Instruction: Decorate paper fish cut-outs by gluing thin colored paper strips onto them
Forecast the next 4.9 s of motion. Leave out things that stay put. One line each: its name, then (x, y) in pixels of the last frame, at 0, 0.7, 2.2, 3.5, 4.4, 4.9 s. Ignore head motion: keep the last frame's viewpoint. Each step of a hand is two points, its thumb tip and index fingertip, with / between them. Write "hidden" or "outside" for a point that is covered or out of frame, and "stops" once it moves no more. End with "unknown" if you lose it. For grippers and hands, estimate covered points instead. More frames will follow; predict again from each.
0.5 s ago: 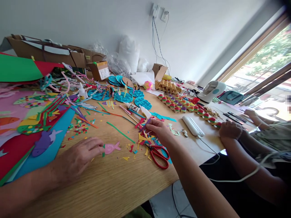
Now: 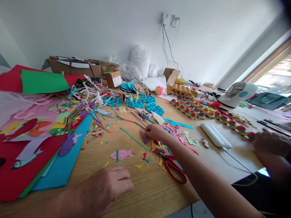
short yellow paper strip: hidden hidden hidden hidden (121, 134) (124, 147)
left hand: (120, 188)/(131, 196) (88, 119)/(95, 119) unknown
right hand: (145, 134)/(147, 136) (155, 140)/(154, 143) (120, 123)/(119, 127) (109, 115)/(111, 112) (133, 135)/(129, 131) (130, 152)/(127, 154)

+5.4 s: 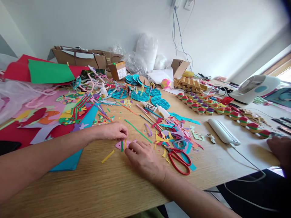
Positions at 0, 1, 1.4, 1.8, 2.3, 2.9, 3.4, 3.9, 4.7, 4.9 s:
left hand: (125, 138)/(124, 142) (122, 138)/(123, 141) (123, 138)/(123, 141) (123, 138)/(123, 141) (123, 138)/(123, 140) (123, 138)/(124, 140) (121, 136)/(123, 142) (116, 158)/(124, 160) (115, 160)/(124, 163) (110, 156)/(124, 156)
right hand: (129, 151)/(128, 154) (126, 156)/(128, 159) (126, 157)/(127, 159) (126, 156)/(127, 159) (126, 157)/(128, 160) (125, 160)/(127, 163) (137, 145)/(133, 148) (129, 146)/(126, 150) (136, 123)/(133, 124) (135, 125)/(134, 125)

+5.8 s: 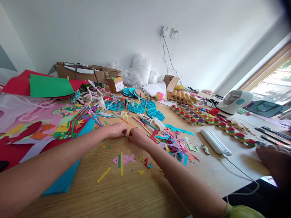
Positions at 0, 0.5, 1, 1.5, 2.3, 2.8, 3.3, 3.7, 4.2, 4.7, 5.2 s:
long green paper strip: (127, 136) (132, 131) (137, 146) (147, 186) (154, 191) (144, 192) (132, 190) (131, 189) stops
left hand: (122, 135)/(123, 136) (127, 128)/(127, 131) (126, 141)/(130, 143) (133, 144)/(136, 144) (136, 146)/(128, 152) (129, 153)/(124, 155) (123, 152)/(123, 155) stops
right hand: (131, 138)/(130, 139) (135, 136)/(132, 131) (148, 148)/(143, 151) (141, 156)/(141, 142) (140, 163)/(134, 158) (133, 167)/(131, 168) (127, 173)/(127, 175) (126, 174)/(126, 175) stops

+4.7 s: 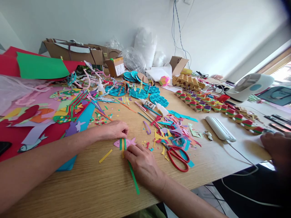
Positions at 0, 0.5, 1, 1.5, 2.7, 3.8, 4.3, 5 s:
long green paper strip: (131, 168) (131, 168) (126, 171) stops
left hand: (124, 136)/(124, 138) (124, 136)/(123, 138) (125, 136)/(124, 139) (122, 141)/(123, 147) (120, 161)/(128, 160) (120, 161)/(127, 159) stops
right hand: (126, 157)/(126, 157) (126, 157)/(126, 157) (130, 163)/(125, 164) (137, 145)/(130, 146) (129, 136)/(126, 138) (129, 140)/(124, 142) (129, 139)/(125, 141) (131, 136)/(127, 139)

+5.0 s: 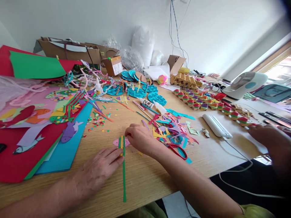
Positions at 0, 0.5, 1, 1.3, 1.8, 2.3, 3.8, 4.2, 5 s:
left hand: (117, 161)/(124, 159) (115, 161)/(126, 160) (112, 161)/(124, 159) (113, 164)/(122, 159) (113, 163)/(123, 158) (108, 166)/(121, 162) (129, 161)/(125, 168) (129, 157)/(126, 164) (124, 200)/(123, 194)
right hand: (129, 135)/(126, 138) (133, 150)/(126, 152) (124, 138)/(121, 140) (124, 136)/(121, 138) (126, 136)/(123, 140) (127, 188)/(130, 187) (133, 181)/(131, 182) (131, 180)/(127, 178) (133, 167)/(132, 170)

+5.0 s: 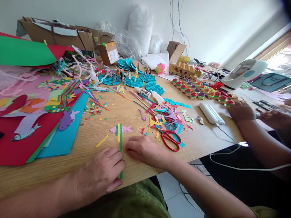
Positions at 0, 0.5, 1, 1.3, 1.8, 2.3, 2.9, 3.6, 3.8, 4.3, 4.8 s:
long green paper strip: (121, 150) (122, 142) (122, 137) (122, 142) (123, 141) (124, 140) (138, 130) (129, 106) stops
left hand: (122, 177)/(121, 172) (124, 158)/(122, 167) (125, 151)/(125, 158) (115, 125)/(121, 125) (113, 134)/(121, 134) (114, 135)/(121, 136) (113, 135)/(121, 137) (115, 134)/(123, 137) (115, 134)/(122, 136) (113, 134)/(120, 137) (115, 136)/(126, 136)
right hand: (130, 151)/(130, 153) (128, 152)/(123, 152) (124, 156)/(122, 157) (124, 148)/(120, 151) (131, 148)/(127, 148) (130, 147)/(127, 149) (141, 133)/(141, 136) (134, 109)/(129, 109) (138, 107)/(129, 107) (126, 123)/(122, 127) (126, 124)/(122, 128)

